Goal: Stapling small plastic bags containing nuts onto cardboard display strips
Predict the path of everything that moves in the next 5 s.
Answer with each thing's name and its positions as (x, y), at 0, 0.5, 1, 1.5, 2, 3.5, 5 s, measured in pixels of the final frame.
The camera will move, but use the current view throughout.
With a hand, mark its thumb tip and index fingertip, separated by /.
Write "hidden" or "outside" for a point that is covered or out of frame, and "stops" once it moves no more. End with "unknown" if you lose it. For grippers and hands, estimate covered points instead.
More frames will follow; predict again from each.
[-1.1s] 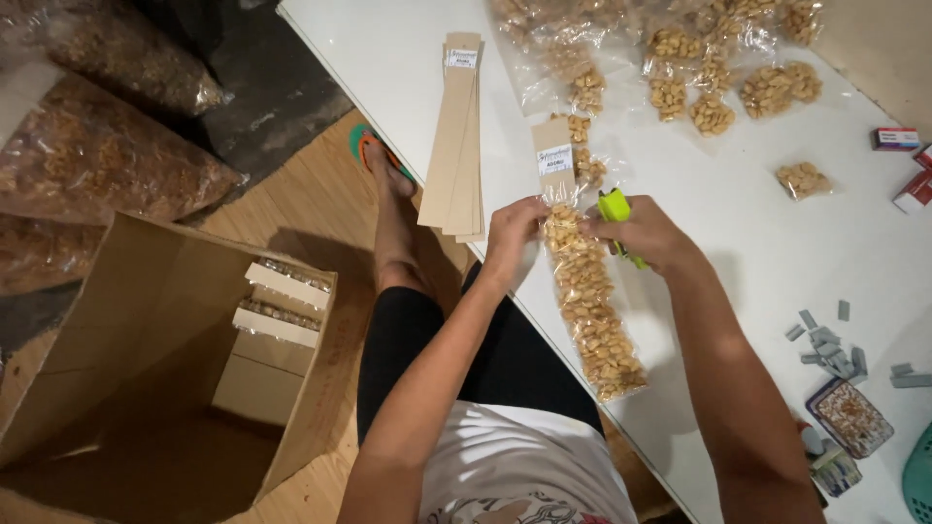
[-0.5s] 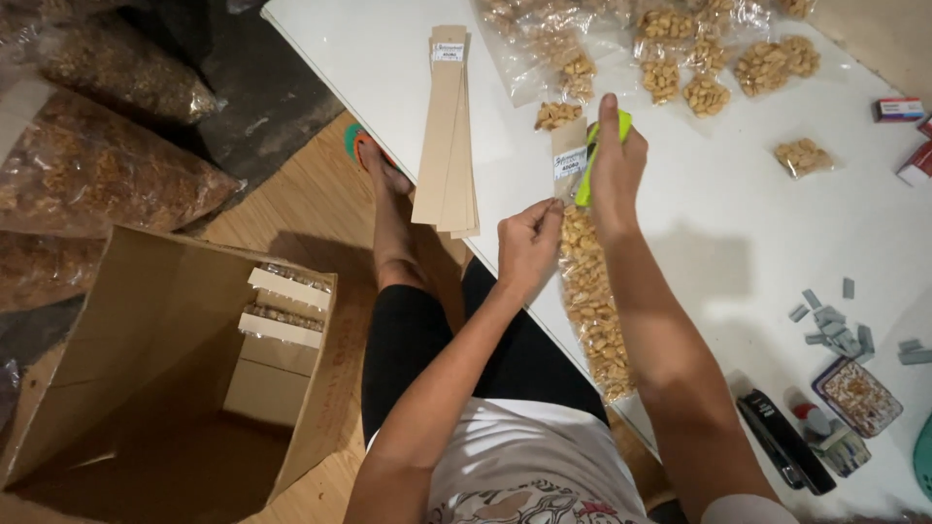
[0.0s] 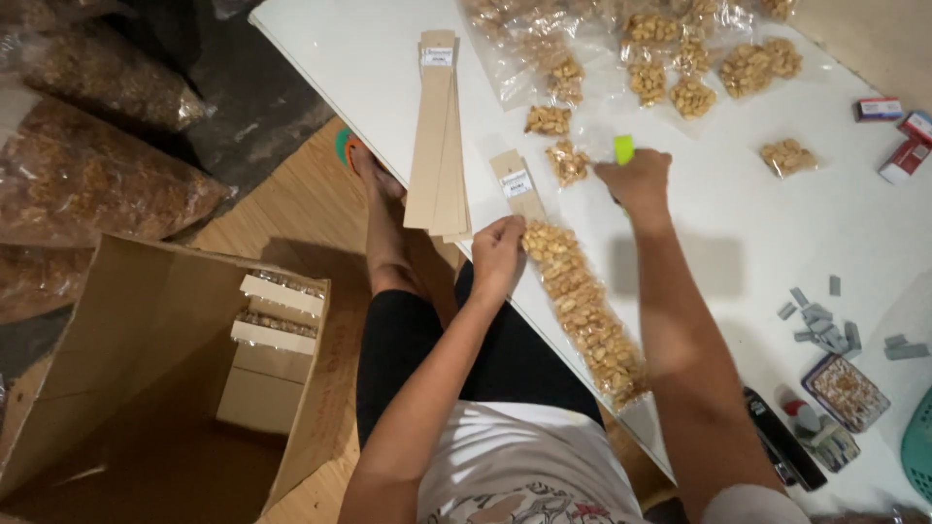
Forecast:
lime green stapler: (623, 151) (623, 187) (640, 151) (593, 162) (705, 241) (566, 112) (610, 210)
cardboard strip filled with nut bags: (565, 284) (584, 286) (583, 283) (581, 290) (203, 384) hidden hidden
cardboard display strip: (431, 134) (431, 134) (431, 134) (431, 134) (431, 134) (432, 124) (536, 114)
small bag of nuts: (568, 162) (573, 233) (570, 232) (571, 237) (245, 383) hidden hidden
small bag of nuts: (548, 121) (548, 121) (548, 121) (548, 121) (548, 121) (548, 121) (558, 252)
left hand: (520, 223)/(525, 222) (532, 210)/(540, 195) (546, 200)/(559, 203) (558, 221)/(565, 223) (179, 398)/(183, 393) (415, 204)/(424, 203) (540, 219)/(540, 214)
right hand: (598, 168)/(626, 165) (589, 194)/(593, 184) (653, 95)/(622, 133) (591, 104)/(587, 149) (719, 209)/(696, 199) (565, 127)/(547, 91) (560, 216)/(575, 199)

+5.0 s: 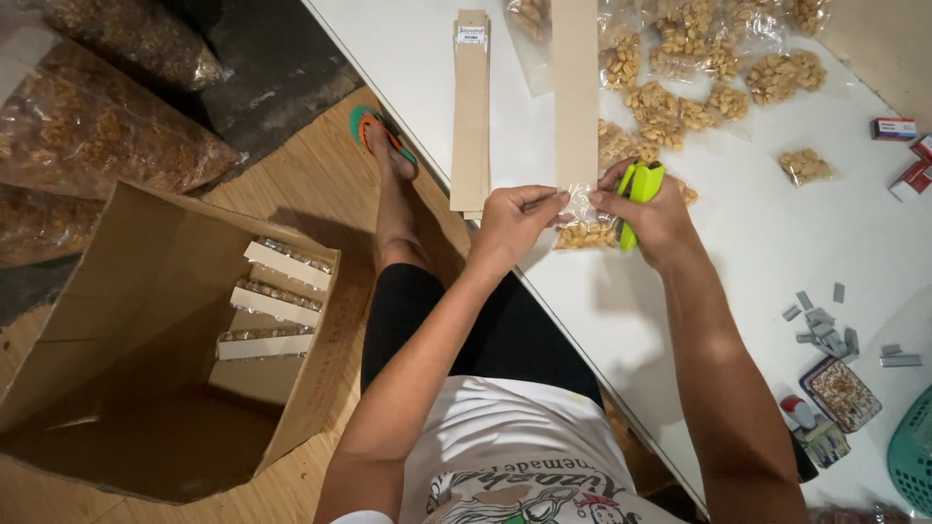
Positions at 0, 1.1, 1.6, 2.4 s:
lime green stapler: (638, 196) (706, 195) (609, 255) (653, 184)
cardboard display strip: (577, 95) (539, 112) (540, 101) (666, 102)
small bag of nuts: (585, 231) (567, 244) hidden hidden
small bag of nuts: (680, 191) (664, 199) (582, 224) (610, 243)
left hand: (570, 199)/(569, 195) (556, 214)/(557, 212) (557, 204)/(564, 206) (602, 222)/(607, 216)
right hand: (589, 199)/(603, 184) (673, 207)/(687, 212) (603, 236)/(602, 238) (684, 111)/(653, 133)

